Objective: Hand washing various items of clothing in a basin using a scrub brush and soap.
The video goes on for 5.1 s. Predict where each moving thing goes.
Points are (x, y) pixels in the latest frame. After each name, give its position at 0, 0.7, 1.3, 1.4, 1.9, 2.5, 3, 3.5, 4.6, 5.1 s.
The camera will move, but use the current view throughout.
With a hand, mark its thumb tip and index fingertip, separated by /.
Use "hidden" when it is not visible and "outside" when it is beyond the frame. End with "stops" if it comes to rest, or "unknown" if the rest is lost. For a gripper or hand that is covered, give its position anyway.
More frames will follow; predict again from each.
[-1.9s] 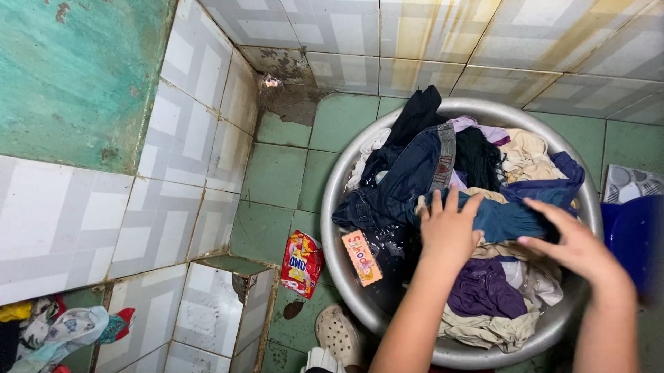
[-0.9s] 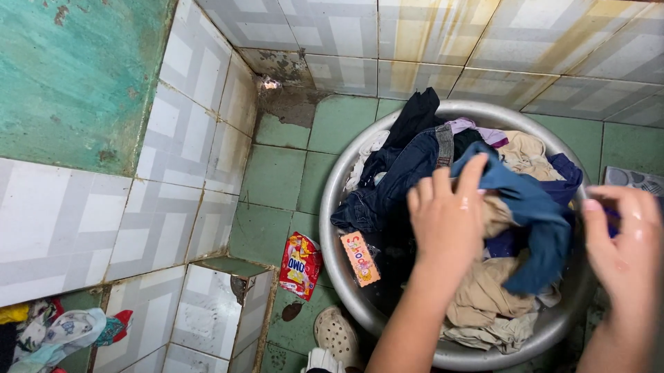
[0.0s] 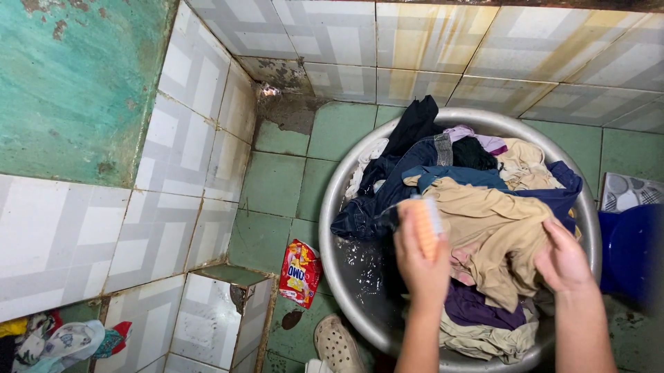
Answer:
orange scrub brush: (421, 228) (377, 188) (336, 186) (422, 195) (341, 190) (341, 189) (426, 192) (473, 214) (468, 213) (398, 194)
tan garment: (490, 234) (477, 235) (500, 234) (490, 238) (502, 242) (497, 241) (488, 240) (458, 208) (494, 238) (481, 240)
left hand: (443, 235)/(410, 209) (394, 196)/(388, 169) (352, 188)/(334, 164) (439, 213)/(435, 187) (362, 193)/(344, 172) (367, 193)/(353, 170) (436, 209)/(444, 183) (483, 233)/(495, 211) (478, 236)/(485, 212) (414, 205)/(411, 180)
right hand: (546, 219)/(529, 208) (539, 223)/(520, 224) (586, 218)/(557, 216) (544, 220)/(522, 222) (596, 232)/(565, 229) (580, 230)/(552, 236) (548, 232)/(522, 237) (501, 246)/(500, 263) (521, 229)/(509, 249) (534, 225)/(515, 231)

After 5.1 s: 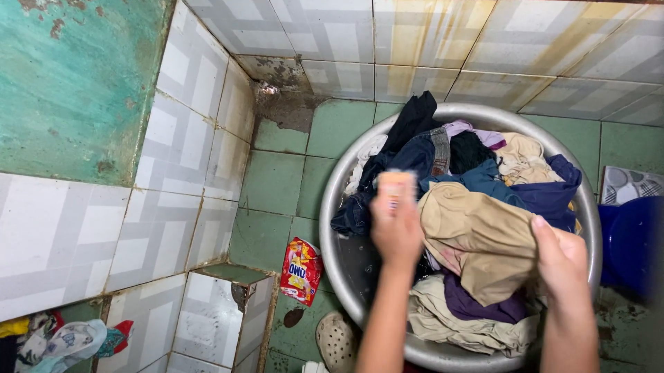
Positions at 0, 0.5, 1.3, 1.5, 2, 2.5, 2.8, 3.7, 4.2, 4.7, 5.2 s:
orange scrub brush: (396, 195) (366, 194) (466, 201) (458, 211) (497, 228) (420, 198) (382, 204) (375, 242) stops
tan garment: (480, 238) (475, 239) (498, 243) (450, 208) (458, 218) (490, 248) (449, 240) (516, 236) (528, 275) (547, 305) (458, 207)
left hand: (412, 205)/(409, 180) (389, 202)/(379, 179) (476, 222)/(475, 195) (468, 225)/(475, 202) (500, 246)/(504, 230) (433, 212)/(433, 187) (400, 212)/(400, 193) (475, 264)/(473, 231) (534, 318)/(499, 323) (453, 310)/(458, 299) (458, 226)/(450, 194)
right hand: (534, 222)/(515, 229) (539, 225)/(519, 227) (536, 217)/(518, 225) (482, 246)/(483, 269) (506, 223)/(506, 251) (537, 225)/(519, 235) (483, 262)/(486, 275) (560, 303)/(553, 274) (568, 237)/(565, 223) unknown

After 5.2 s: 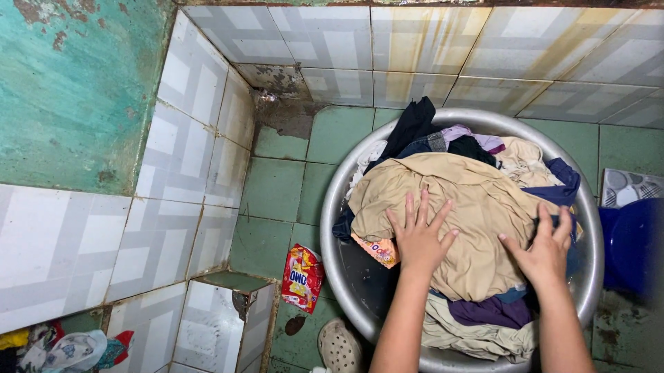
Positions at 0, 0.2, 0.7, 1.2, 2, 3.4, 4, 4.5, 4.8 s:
orange scrub brush: (378, 249) (378, 249) (384, 254) (478, 224) (483, 226) (382, 204) (382, 203) (379, 203) (486, 229)
tan garment: (456, 212) (456, 219) (454, 224) (436, 212) (446, 221) (473, 230) (463, 227) (463, 230) (431, 213)
teal blue garment: (510, 296) (539, 258) (510, 299) (507, 295) (501, 294) (494, 295) (488, 294) (483, 295) (532, 233)
left hand: (457, 231)/(449, 199) (418, 209)/(416, 188) (391, 253)/(354, 240) (485, 248)/(459, 209) (490, 245)/(485, 221) (395, 215)/(381, 194) (401, 215)/(388, 193) (399, 212)/(392, 189) (486, 244)/(489, 218)
right hand: (504, 238)/(545, 206) (522, 237)/(554, 223) (556, 221)/(542, 208) (539, 221)/(526, 221) (558, 233)/(536, 236) (607, 228)/(575, 226) (583, 227)/(563, 231) (588, 229)/(564, 230) (530, 219)/(515, 229)

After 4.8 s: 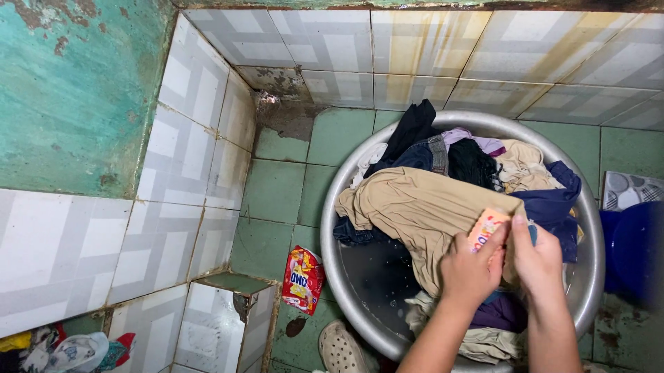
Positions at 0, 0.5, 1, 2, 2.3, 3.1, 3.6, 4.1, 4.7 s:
orange scrub brush: (486, 232) (464, 223) (434, 214) (364, 205) (456, 223) (395, 212) (395, 213) (394, 211) (464, 220)
tan garment: (431, 216) (426, 216) (461, 225) (458, 231) (430, 216) (449, 226) (445, 228) (453, 232) (439, 221)
teal blue garment: (531, 235) (490, 295) (491, 297) (602, 245) (548, 240) (535, 238) stops
left hand: (486, 246)/(489, 220) (465, 240)/(467, 213) (448, 231)/(444, 204) (394, 213)/(382, 188) (467, 239)/(470, 214) (411, 221)/(402, 196) (416, 223)/(404, 196) (416, 221)/(413, 199) (467, 236)/(471, 211)
right hand: (530, 221)/(514, 231) (524, 221)/(510, 233) (543, 221)/(527, 231) (570, 235)/(549, 236) (532, 229)/(521, 243) (479, 268)/(500, 283) (509, 233)/(507, 238) (571, 232)/(559, 232) (564, 234)/(562, 237)

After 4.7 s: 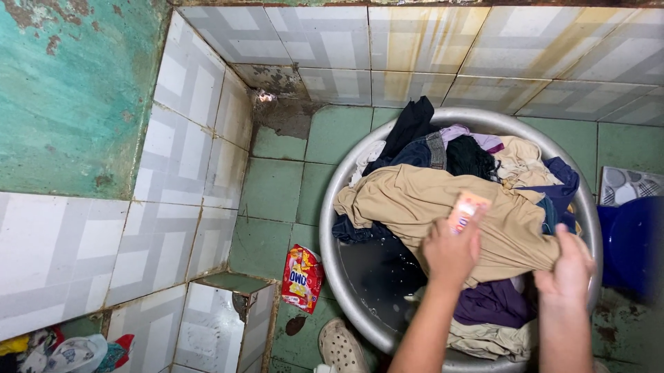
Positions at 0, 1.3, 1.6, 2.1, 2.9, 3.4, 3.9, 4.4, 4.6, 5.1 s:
orange scrub brush: (466, 214) (493, 237) (375, 192) (466, 224) (384, 202) (433, 211) (510, 232) (440, 207) (464, 230) (490, 248)
tan garment: (441, 216) (434, 218) (463, 234) (441, 221) (472, 234) (462, 233) (430, 223) (458, 235) (433, 224) (428, 223)
left hand: (468, 230)/(472, 205) (501, 253)/(510, 229) (394, 199)/(388, 176) (474, 242)/(482, 220) (406, 208)/(399, 187) (441, 222)/(443, 203) (512, 249)/(512, 234) (448, 228)/(445, 202) (470, 246)/(478, 227) (484, 257)/(494, 239)
right hand: (566, 227)/(564, 230) (541, 231)/(526, 232) (603, 244)/(579, 243) (585, 222)/(573, 226) (632, 229)/(601, 231) (598, 238)/(579, 240) (549, 234)/(545, 243) (570, 229)/(567, 243) (578, 234)/(571, 248) (554, 225)/(546, 243)

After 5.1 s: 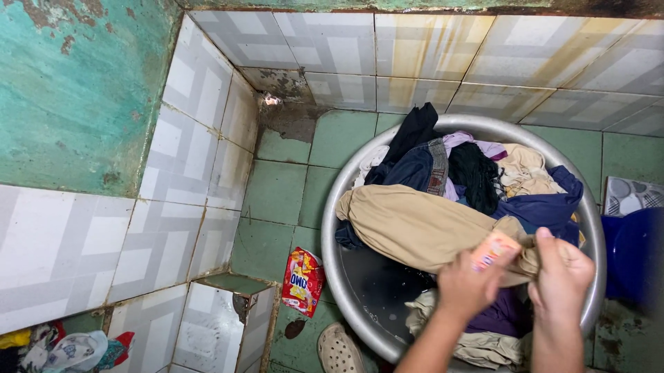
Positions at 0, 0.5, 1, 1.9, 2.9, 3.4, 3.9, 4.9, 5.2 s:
orange scrub brush: (492, 255) (490, 252) (418, 225) (365, 213) (450, 236) (427, 230) (403, 282) (369, 277) (369, 277)
tan garment: (431, 228) (428, 231) (450, 240) (471, 244) (466, 239) (453, 243) (431, 237) (467, 246) (459, 244)
left hand: (486, 264)/(496, 246) (474, 258)/(484, 239) (429, 239)/(422, 220) (383, 222)/(374, 204) (456, 252)/(464, 229) (423, 240)/(412, 212) (401, 309)/(406, 272) (448, 235)/(455, 240) (459, 236)/(464, 237)
right hand: (556, 233)/(549, 251) (543, 232)/(545, 259) (554, 235)/(557, 261) (633, 250)/(620, 264) (595, 254)/(592, 258) (551, 243)/(561, 261) (461, 284)/(486, 236) (483, 263)/(479, 266) (473, 254)/(466, 262)

